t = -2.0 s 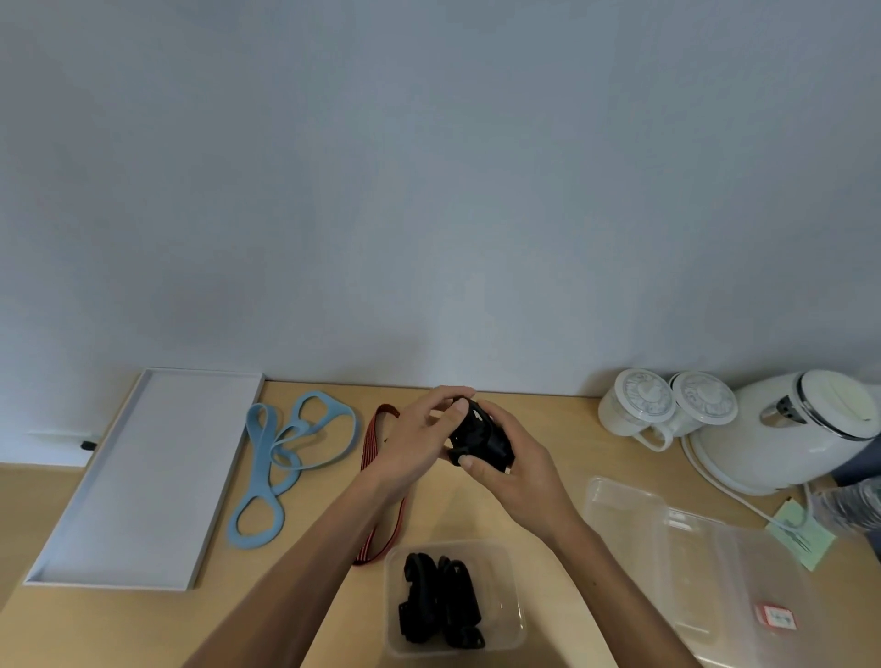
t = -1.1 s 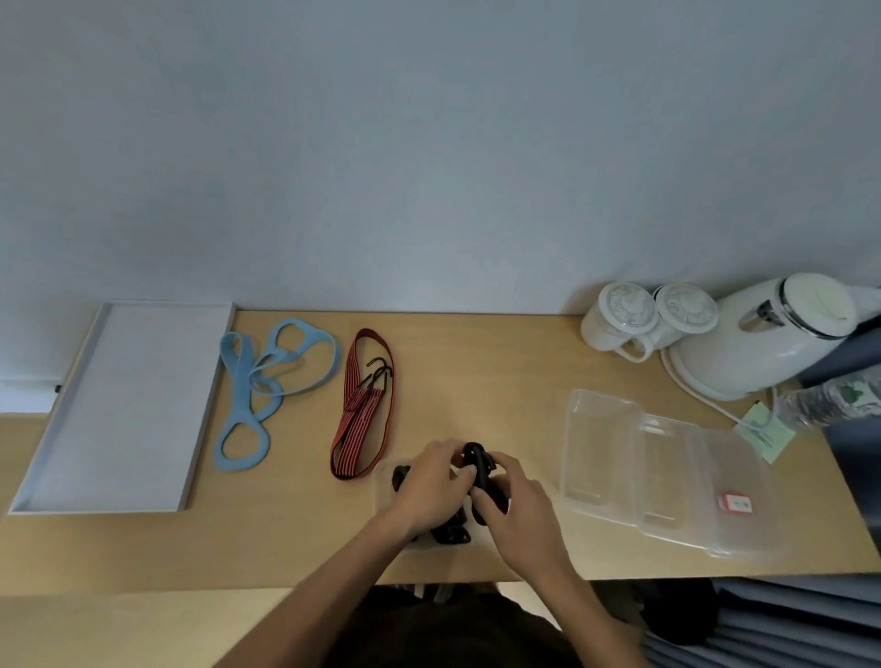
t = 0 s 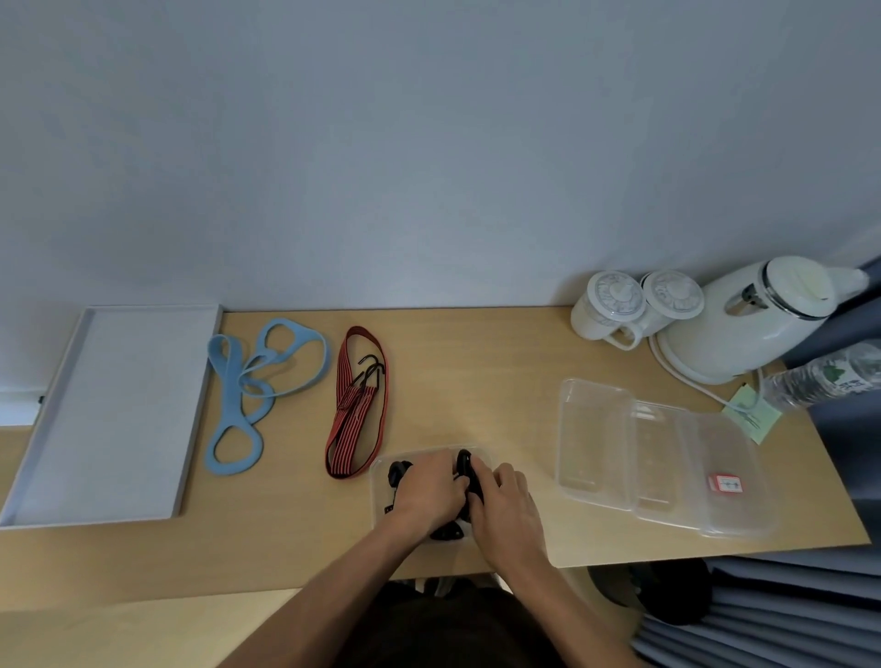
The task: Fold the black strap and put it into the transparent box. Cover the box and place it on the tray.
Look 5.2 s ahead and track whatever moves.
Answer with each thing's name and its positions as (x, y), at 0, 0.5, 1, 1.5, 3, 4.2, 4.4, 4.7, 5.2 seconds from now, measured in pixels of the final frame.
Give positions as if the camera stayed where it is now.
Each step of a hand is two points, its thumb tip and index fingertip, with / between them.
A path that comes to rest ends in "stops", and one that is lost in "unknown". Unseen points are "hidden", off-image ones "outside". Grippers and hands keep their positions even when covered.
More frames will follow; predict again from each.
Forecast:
transparent lid with red label: (727, 475) (727, 475) (727, 475) (739, 479) (502, 454) (438, 497) stops
left hand: (461, 475)/(458, 490) (472, 446)/(476, 453) (578, 443)/(585, 448) (675, 469)/(674, 467) (476, 476)/(481, 400) (418, 551)/(412, 454) (418, 549)/(414, 452) (418, 547)/(420, 447) (420, 548)/(424, 445)
right hand: (472, 489)/(470, 449) (490, 473)/(492, 451) (634, 461)/(636, 438) (715, 510)/(752, 484) (530, 503)/(513, 419) (474, 542)/(450, 454) (476, 540)/(452, 453) (459, 539)/(451, 454) (448, 479)/(458, 443)

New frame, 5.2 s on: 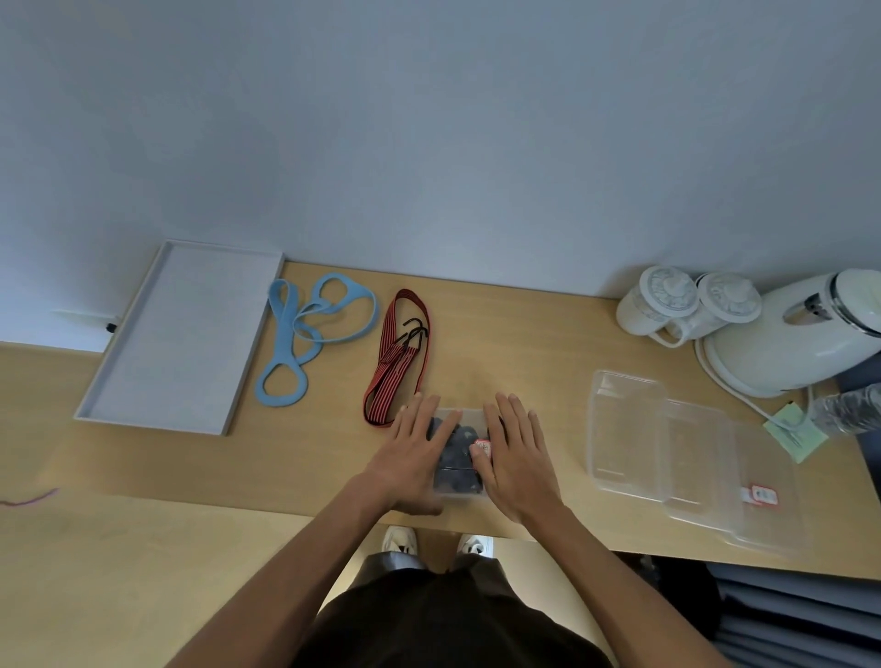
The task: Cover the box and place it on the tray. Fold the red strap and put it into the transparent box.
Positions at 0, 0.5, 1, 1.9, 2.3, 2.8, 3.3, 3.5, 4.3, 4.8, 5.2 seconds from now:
black strap: hidden hidden hidden (498, 441) (503, 431) (453, 374) (266, 301) (243, 285) (234, 258) stops
transparent plastic box: (460, 457) (460, 457) (460, 457) (468, 456) (474, 445) (422, 377) (237, 310) (214, 292) (216, 268) (207, 265) (207, 265)
transparent lid with red label: (463, 450) (466, 452) (467, 451) (467, 451) (472, 439) (424, 371) (244, 308) (221, 289) (217, 264) (205, 258) (205, 258)
left hand: (443, 498)/(459, 404) (460, 440)/(440, 409) (460, 428)/(438, 396) (437, 442)/(413, 392) (444, 439)/(412, 401) (377, 364)/(370, 350) (187, 304)/(159, 288) (169, 279)/(139, 266) (170, 260)/(137, 237) (287, 293)/(293, 282) (446, 354)/(454, 356)
right hand: (479, 438)/(491, 409) (476, 441)/(492, 409) (477, 442)/(491, 405) (502, 441)/(517, 395) (510, 428)/(525, 399) (459, 373)/(475, 344) (253, 305)/(269, 283) (227, 287)/(253, 268) (221, 257)/(255, 235) (316, 281)/(328, 268) (524, 358)/(524, 348)

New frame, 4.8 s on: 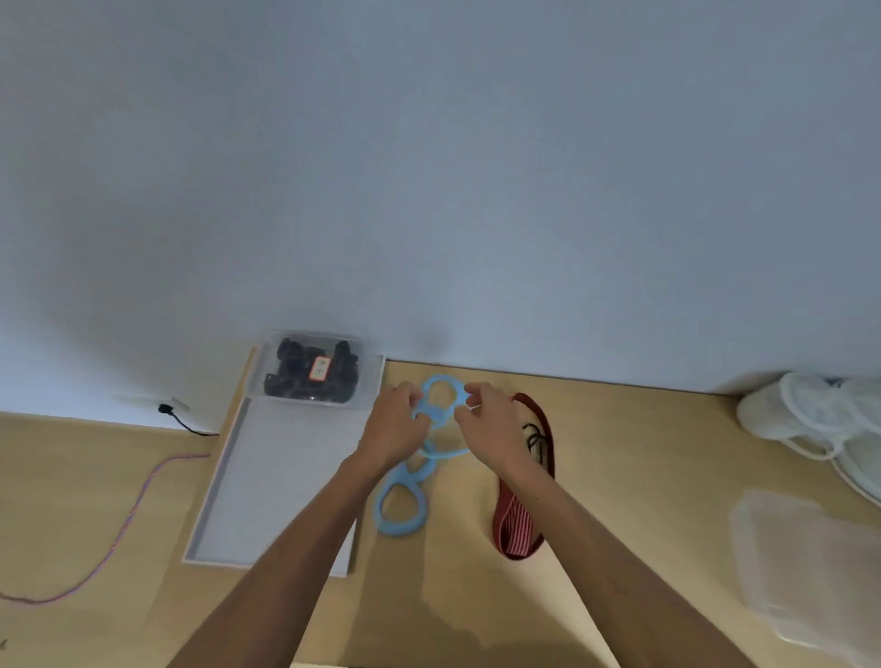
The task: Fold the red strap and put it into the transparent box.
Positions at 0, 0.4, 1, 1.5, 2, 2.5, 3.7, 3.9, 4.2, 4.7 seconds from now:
transparent plastic box: (780, 562) (780, 562) (777, 558) (760, 564) (644, 593) (625, 603) stops
red striped strap with hooks: (524, 482) (524, 482) (524, 482) (524, 482) (524, 482) (535, 461) (567, 428) (585, 403) (594, 399) (647, 417)
left hand: (422, 414)/(422, 398) (602, 484)/(606, 483) (776, 545)/(748, 519) (736, 532)/(713, 476) (588, 547)/(597, 542) (559, 512)/(540, 496) (573, 441)/(570, 412) (560, 403)/(559, 391) (566, 411)/(564, 377) (655, 418)/(661, 410)
right hand: (459, 405)/(463, 386) (696, 492)/(685, 476) (862, 597)/(854, 569) (828, 555)/(804, 534) (670, 546)/(648, 538) (643, 532)/(626, 519) (605, 426)/(606, 420) (638, 412)/(645, 414) (697, 432)/(682, 418) (699, 453)/(695, 438)

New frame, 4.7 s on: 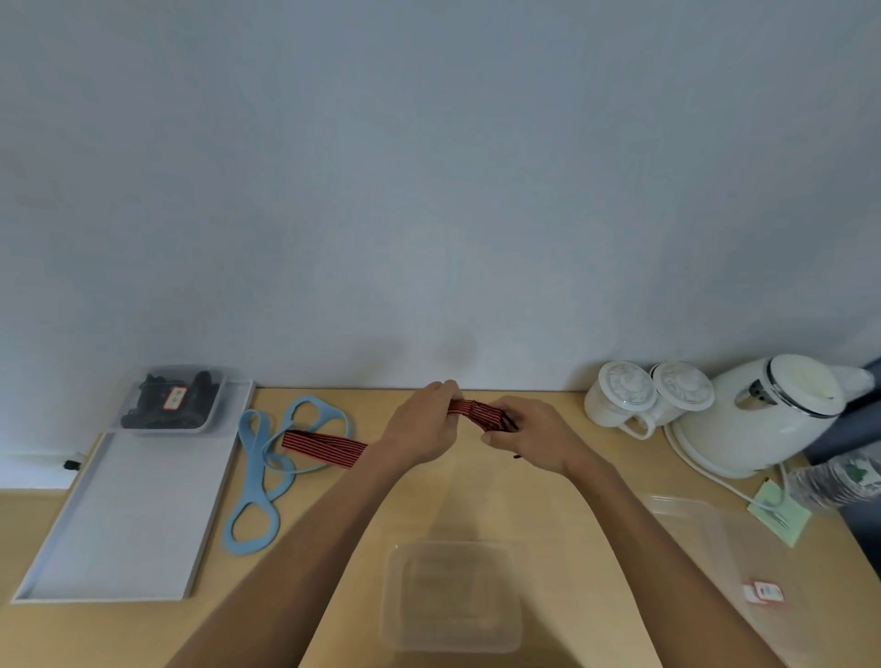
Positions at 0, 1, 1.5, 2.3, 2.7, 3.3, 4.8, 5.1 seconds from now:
red striped strap with hooks: (465, 412) (463, 404) (461, 407) (459, 402) (467, 367) (486, 363) (477, 360) (492, 368)
left hand: (451, 408)/(459, 401) (477, 412)/(481, 376) (471, 415)/(479, 382) (471, 374)/(461, 382) (473, 326)/(462, 340) (479, 364)/(492, 344) (445, 369)/(462, 348) (482, 383)/(476, 353)
right hand: (482, 435)/(480, 422) (496, 412)/(489, 382) (505, 397)/(499, 387) (480, 389)/(475, 367) (455, 378)/(450, 365) (488, 372)/(471, 364) (497, 361)/(481, 341) (484, 368)/(472, 348)

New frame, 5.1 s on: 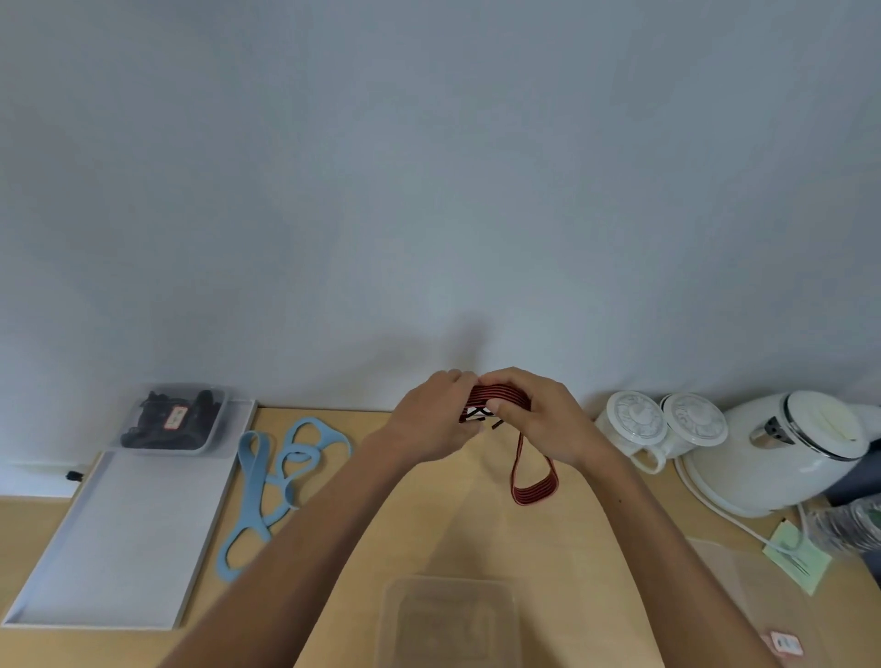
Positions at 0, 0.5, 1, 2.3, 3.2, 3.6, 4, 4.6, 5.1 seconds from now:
red striped strap with hooks: (496, 399) (492, 386) (482, 386) (494, 415) (490, 405) (482, 385) (473, 399) (490, 438) (497, 437)
left hand: (485, 416)/(480, 384) (485, 394)/(483, 382) (479, 377)/(485, 370) (488, 434)/(488, 406) (495, 410)/(489, 399) (481, 379)/(478, 373) (474, 405)/(464, 366) (497, 425)/(498, 417) (526, 444)/(512, 412)
right hand: (488, 401)/(476, 381) (492, 387)/(483, 362) (499, 394)/(485, 350) (485, 422)/(484, 397) (513, 388)/(507, 370) (501, 402)/(496, 362) (502, 411)/(486, 381) (520, 414)/(504, 398) (517, 396)/(506, 391)

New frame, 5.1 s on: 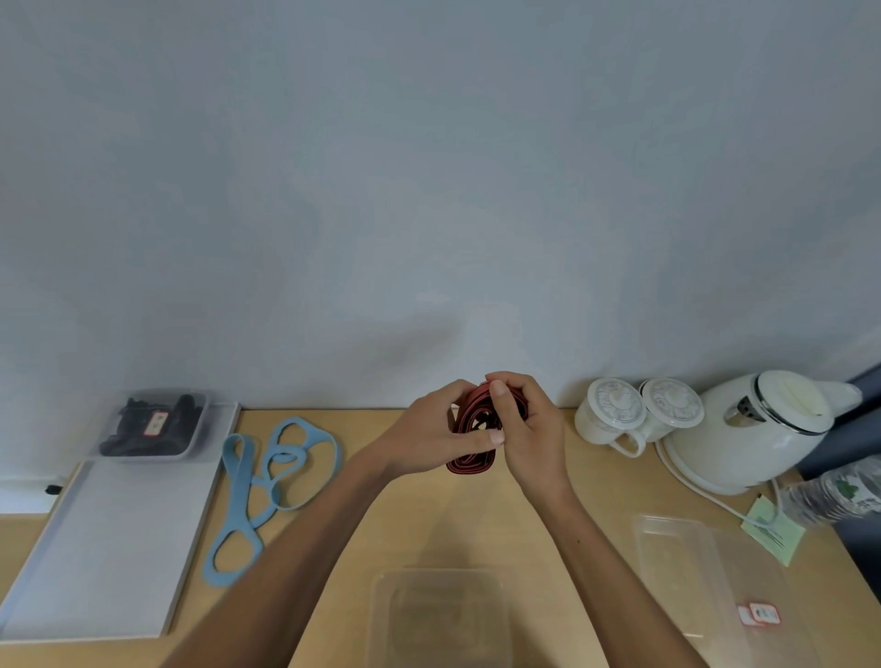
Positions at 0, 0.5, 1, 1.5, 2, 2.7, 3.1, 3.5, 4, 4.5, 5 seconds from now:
red striped strap with hooks: (478, 426) (472, 422) (470, 444) (445, 546) (427, 613) (426, 620) (429, 623) (444, 623) (446, 609) (447, 616) (440, 610)
left hand: (505, 431)/(492, 401) (485, 406)/(478, 400) (470, 436)/(473, 425) (435, 566)/(444, 520) (414, 643)/(414, 590) (404, 661)/(412, 615) (402, 650)/(409, 624) (418, 635)/(427, 613) (426, 617)/(431, 587) (447, 596)/(448, 588) (423, 596)/(426, 581)
right hand: (496, 385)/(485, 380) (493, 396)/(480, 371) (475, 453)/(469, 403) (459, 557)/(443, 518) (443, 645)/(415, 598) (439, 652)/(409, 605) (447, 648)/(433, 603) (453, 635)/(444, 594) (453, 615)/(441, 575) (428, 622)/(429, 593) (458, 627)/(439, 581)

